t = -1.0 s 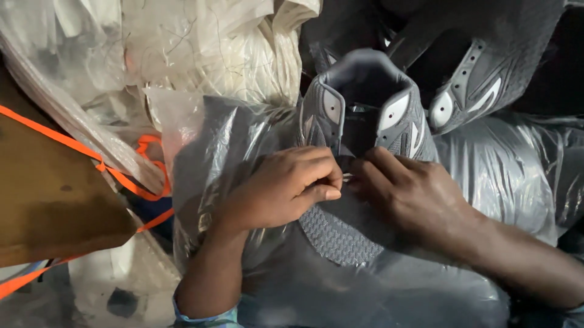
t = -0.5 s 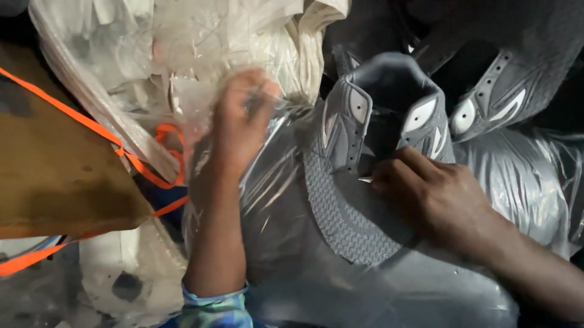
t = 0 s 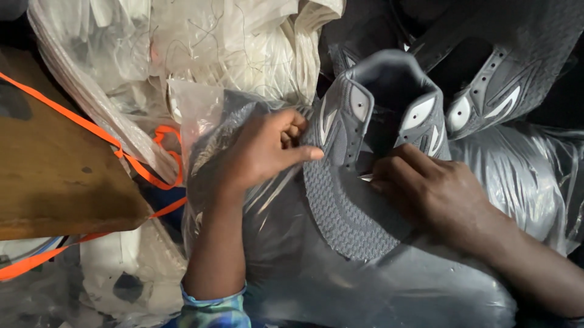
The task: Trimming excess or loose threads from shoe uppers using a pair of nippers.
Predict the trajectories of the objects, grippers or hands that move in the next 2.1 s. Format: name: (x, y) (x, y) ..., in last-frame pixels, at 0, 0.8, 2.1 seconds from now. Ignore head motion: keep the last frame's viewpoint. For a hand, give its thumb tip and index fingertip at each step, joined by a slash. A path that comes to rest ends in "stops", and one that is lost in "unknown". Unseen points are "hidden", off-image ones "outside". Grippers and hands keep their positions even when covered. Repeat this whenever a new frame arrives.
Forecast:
grey shoe upper: (372, 157) (374, 157) (447, 223)
metal thread nippers: (368, 179) (404, 164) hidden
left hand: (320, 155)/(302, 133) (293, 109)/(299, 113) (328, 196)/(334, 205)
right hand: (385, 195)/(383, 168) (395, 188)/(399, 149) unknown

